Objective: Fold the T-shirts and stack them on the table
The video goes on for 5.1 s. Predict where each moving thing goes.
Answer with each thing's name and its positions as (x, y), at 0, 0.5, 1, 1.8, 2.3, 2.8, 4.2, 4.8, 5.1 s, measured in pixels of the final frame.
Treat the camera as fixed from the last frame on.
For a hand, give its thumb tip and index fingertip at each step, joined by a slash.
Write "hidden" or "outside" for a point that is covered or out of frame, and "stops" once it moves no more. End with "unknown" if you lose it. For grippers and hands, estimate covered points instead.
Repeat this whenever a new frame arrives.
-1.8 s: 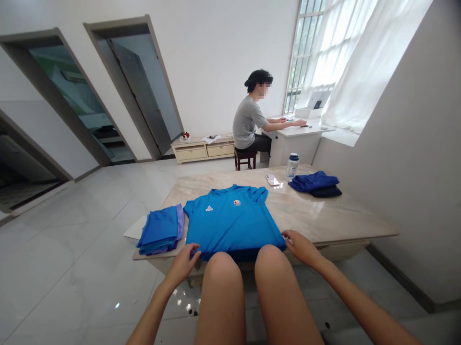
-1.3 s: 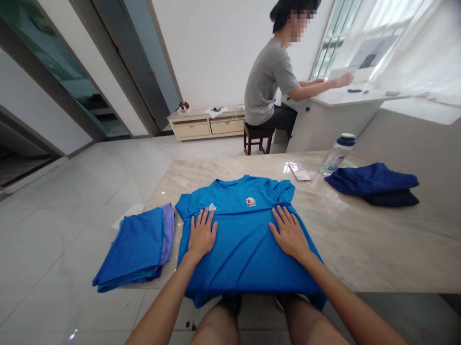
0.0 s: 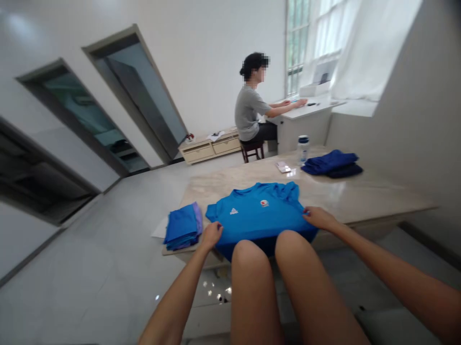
bright blue T-shirt with chest logos: (258, 217) (254, 221) (257, 224) (263, 196) (258, 194) (253, 195) (258, 207) (254, 211) (257, 217)
left hand: (220, 228)/(220, 228) (221, 197)/(222, 195) (232, 197)/(230, 196) (221, 162)/(196, 158) (216, 160)/(196, 151) (213, 166)/(203, 159) (186, 208)/(185, 219) (211, 193)/(212, 198) (218, 187)/(215, 192)
right hand: (301, 216)/(300, 216) (269, 188)/(268, 188) (261, 191)/(260, 188) unknown

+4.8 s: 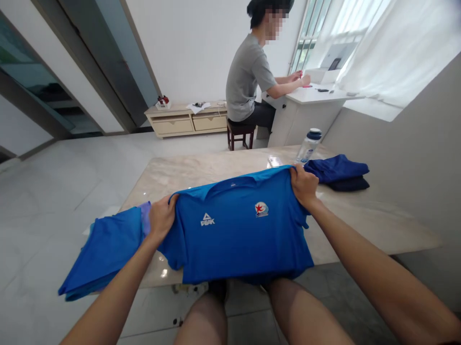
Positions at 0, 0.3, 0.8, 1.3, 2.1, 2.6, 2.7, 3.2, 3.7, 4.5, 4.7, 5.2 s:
bright blue T-shirt with chest logos: (239, 228) (239, 230) (234, 228) (237, 239) (237, 239) (233, 245) (233, 243) (241, 243) stops
left hand: (175, 195)/(177, 202) (190, 182)/(186, 188) (214, 237)/(212, 222) (202, 252)/(199, 254) (199, 241)/(197, 250) (199, 242)/(198, 250) (199, 242)/(198, 250) (190, 240)/(193, 235) unknown
right hand: (292, 169)/(291, 170) (270, 168)/(271, 167) (272, 235)/(265, 222) (306, 227)/(302, 227) (296, 193)/(297, 190) (281, 204)/(278, 203) (293, 210)/(292, 211) (302, 221)/(302, 226) (301, 219)/(301, 225) (289, 206)/(288, 205) (267, 198)/(266, 189) (270, 200)/(269, 196)

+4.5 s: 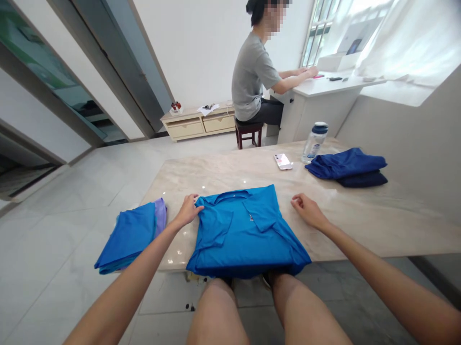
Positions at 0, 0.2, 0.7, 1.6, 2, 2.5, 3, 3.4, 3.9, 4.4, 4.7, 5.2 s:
bright blue T-shirt with chest logos: (243, 235) (244, 236) (244, 235) (239, 226) (239, 231) (240, 231) (236, 225) (246, 233) (233, 232) (229, 241) (227, 239) (227, 234)
left hand: (203, 206)/(199, 197) (208, 202)/(203, 191) (208, 212)/(206, 210) (188, 224)/(198, 223) (187, 249)/(190, 254) (254, 235)/(259, 236) (302, 242)/(295, 231) (311, 253)/(305, 250) (271, 241)/(257, 230) (215, 239)/(219, 236) (207, 235)/(205, 243) (197, 234)/(197, 232)
right hand: (292, 202)/(291, 201) (270, 195)/(270, 186) (272, 197)/(272, 193) (296, 213)/(290, 215) (307, 236)/(305, 241) (300, 199)/(294, 198) (305, 217)/(303, 218) (296, 210)/(298, 222) (261, 203)/(264, 203) (229, 202)/(234, 197) (220, 201)/(222, 201) (249, 221)/(253, 220)

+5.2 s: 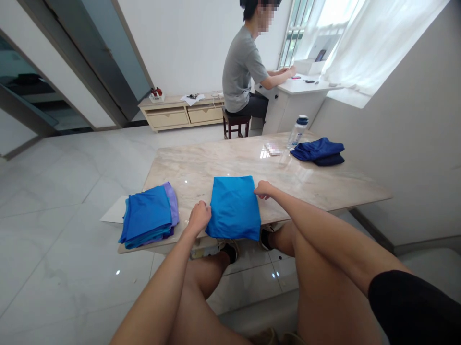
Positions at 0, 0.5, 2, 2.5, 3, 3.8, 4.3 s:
bright blue T-shirt with chest logos: (234, 207) (234, 210) (246, 204) (235, 206) (119, 319) (144, 211) (145, 215)
left hand: (209, 209)/(208, 208) (229, 197)/(222, 200) (238, 199)/(229, 202) (228, 194)/(223, 196) (79, 278)/(83, 287) (117, 223)/(119, 223) (165, 211)/(156, 201)
right hand: (252, 195)/(255, 194) (245, 204)/(252, 199) (264, 208)/(265, 205) (257, 197)/(257, 197) (254, 203)/(256, 203) (245, 208)/(247, 205) (244, 209)/(245, 206)

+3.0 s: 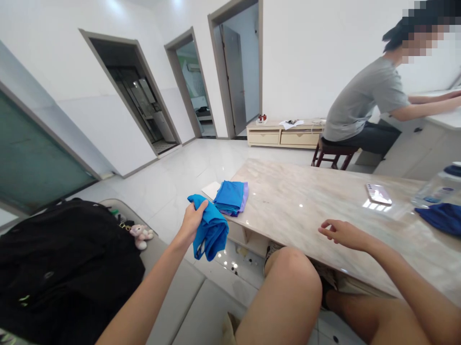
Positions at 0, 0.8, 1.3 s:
bright blue T-shirt with chest logos: (210, 228) (232, 189) (228, 194)
left hand: (208, 199)/(205, 205) (220, 188)/(219, 190) (239, 198)/(237, 189)
right hand: (316, 230)/(320, 233) (305, 228)/(309, 230) (302, 229)/(305, 229)

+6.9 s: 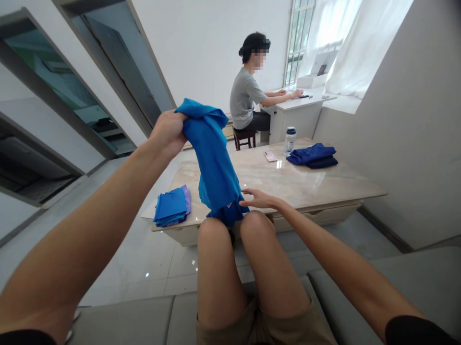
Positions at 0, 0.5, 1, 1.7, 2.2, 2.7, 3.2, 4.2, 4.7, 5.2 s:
bright blue T-shirt with chest logos: (215, 163) (228, 190) (235, 188) (230, 169) (227, 185) (223, 173) (241, 185) (238, 190) (243, 183) (236, 182)
left hand: (192, 114)/(191, 111) (191, 192)/(181, 186) (236, 156)/(231, 156) (162, 141)/(155, 138) (161, 164)/(156, 165) (145, 152)/(148, 156) (201, 199)/(198, 184) (200, 182)/(201, 192) (190, 167)/(182, 184) unknown
right hand: (238, 202)/(238, 193) (246, 148)/(248, 151) (237, 171)/(237, 160) (272, 101)/(268, 100) (265, 145)/(269, 143) (276, 101)/(273, 109) (272, 117)/(269, 122) (277, 128)/(271, 132) (287, 130)/(289, 133) (299, 120)/(300, 123)

